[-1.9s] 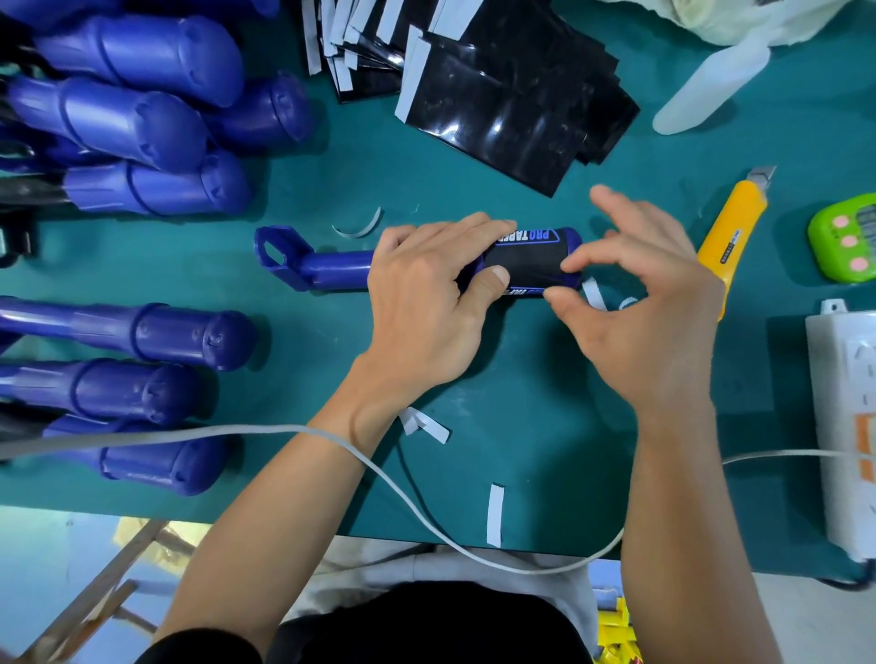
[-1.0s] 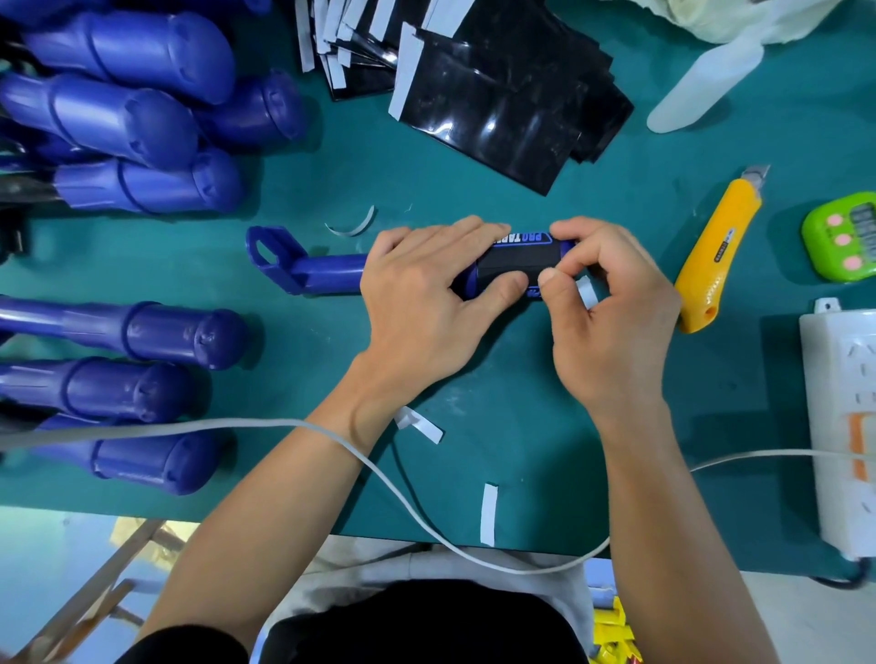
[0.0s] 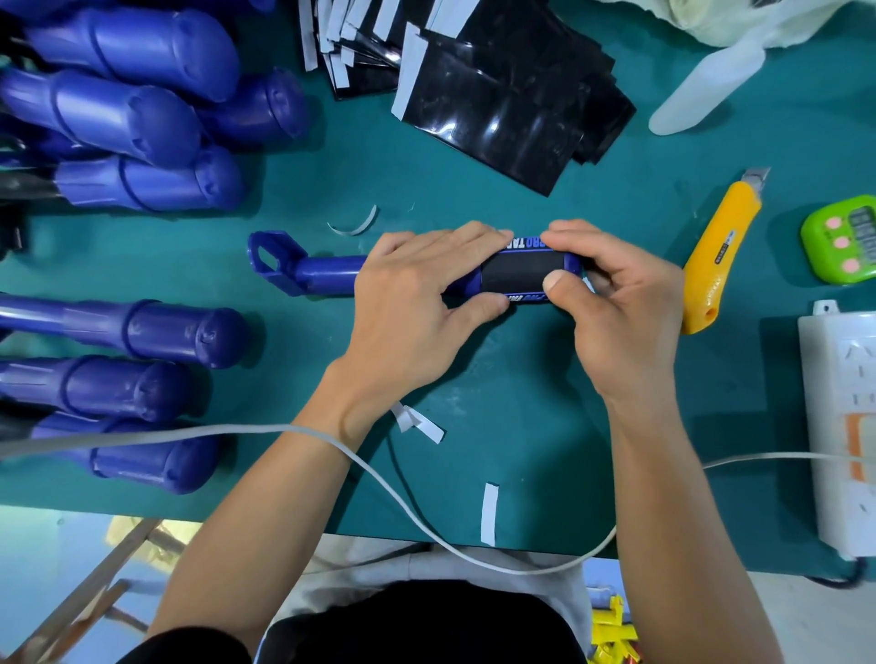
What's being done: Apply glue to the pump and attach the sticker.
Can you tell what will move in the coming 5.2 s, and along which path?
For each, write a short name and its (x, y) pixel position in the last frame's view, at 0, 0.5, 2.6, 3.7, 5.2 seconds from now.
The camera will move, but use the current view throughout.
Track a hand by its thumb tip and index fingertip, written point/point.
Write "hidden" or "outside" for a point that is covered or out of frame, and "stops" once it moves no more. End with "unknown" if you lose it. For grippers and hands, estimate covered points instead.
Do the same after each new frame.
white glue bottle with nozzle: (708, 86) (708, 86) (711, 111) (660, 279) (750, 277)
left hand: (502, 293)/(498, 236) (502, 278)/(499, 235) (507, 289)/(498, 234) (514, 285)/(500, 229) (518, 292)/(509, 222)
right hand: (553, 282)/(549, 235) (542, 271)/(544, 235) (710, 90)/(738, 58) (627, 282)/(643, 234) (749, 256)/(718, 255)

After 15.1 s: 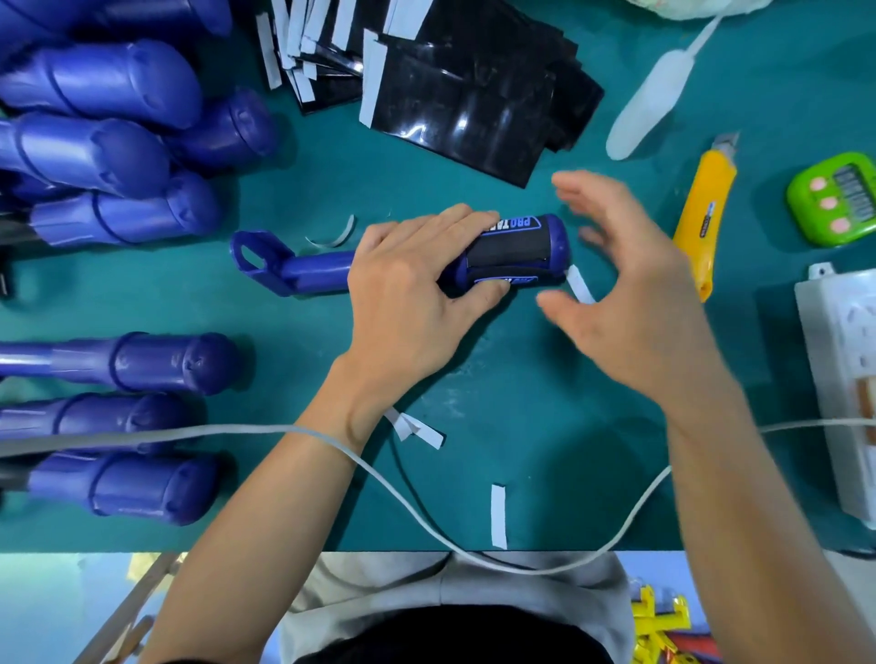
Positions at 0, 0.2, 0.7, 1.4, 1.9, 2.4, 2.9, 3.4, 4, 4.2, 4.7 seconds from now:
right hand: (544, 298)/(548, 194) (520, 319)/(530, 220) (524, 295)/(552, 236) (527, 287)/(558, 239) (530, 288)/(573, 250) (544, 268)/(554, 274) (554, 268)/(551, 277) (562, 263)/(559, 271) (562, 261)/(559, 270) (561, 262)/(559, 270) (552, 280)/(582, 252)

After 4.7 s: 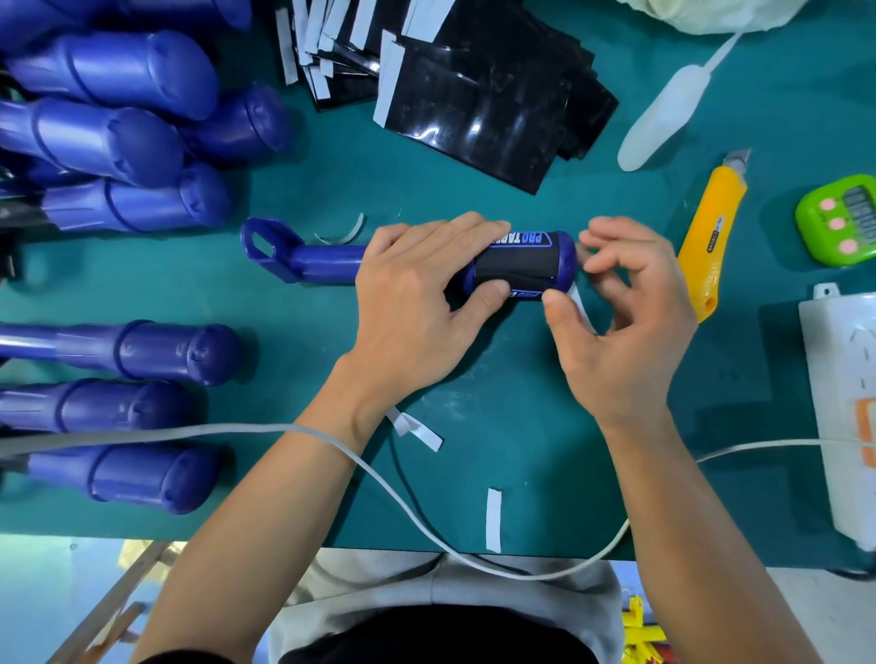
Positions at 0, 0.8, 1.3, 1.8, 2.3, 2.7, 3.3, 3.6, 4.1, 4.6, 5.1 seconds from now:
right hand: (557, 287)/(589, 261) (544, 287)/(571, 251) (538, 287)/(570, 256) (548, 280)/(570, 263) (551, 281)/(578, 263) (552, 283)/(585, 263) (556, 282)/(578, 255) (555, 281)/(580, 253) (545, 281)/(583, 249) (552, 282)/(578, 245) (542, 277)/(578, 239)

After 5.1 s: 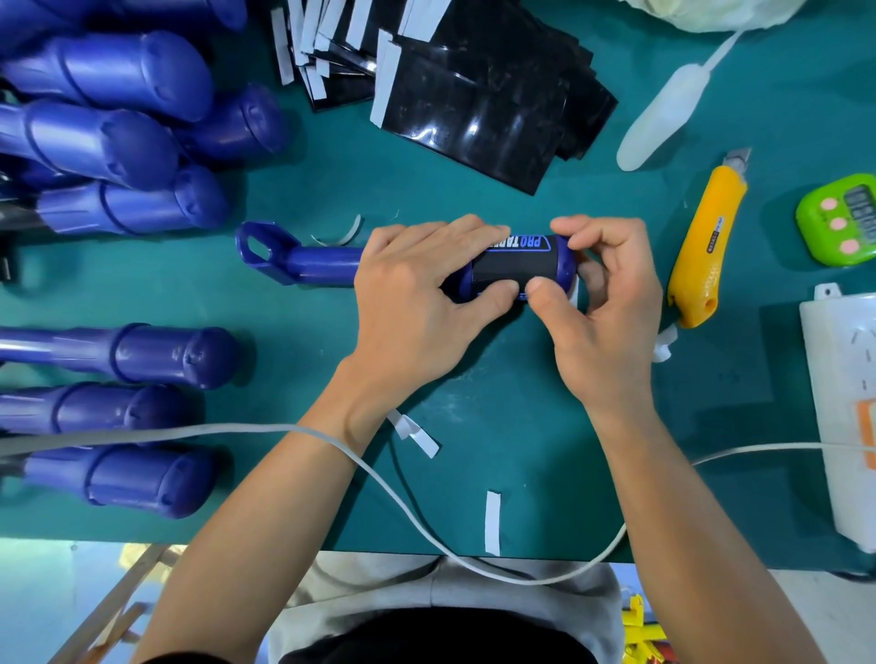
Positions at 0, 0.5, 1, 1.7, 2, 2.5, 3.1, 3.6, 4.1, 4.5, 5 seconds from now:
left hand: (507, 278)/(500, 235) (510, 275)/(500, 233) (495, 293)/(496, 234) (499, 287)/(501, 235) (504, 285)/(500, 236) (489, 293)/(498, 233) (475, 295)/(496, 234) (480, 287)/(497, 235) (481, 284)/(500, 234) (499, 275)/(501, 236) (467, 252)/(493, 226)
right hand: (540, 278)/(576, 240) (532, 272)/(571, 212) (532, 273)/(569, 212) (533, 272)/(571, 214) (524, 273)/(566, 214) (513, 275)/(551, 222) (524, 276)/(543, 239) (519, 276)/(544, 238) (514, 274)/(541, 237) (553, 267)/(547, 220) (533, 261)/(540, 230)

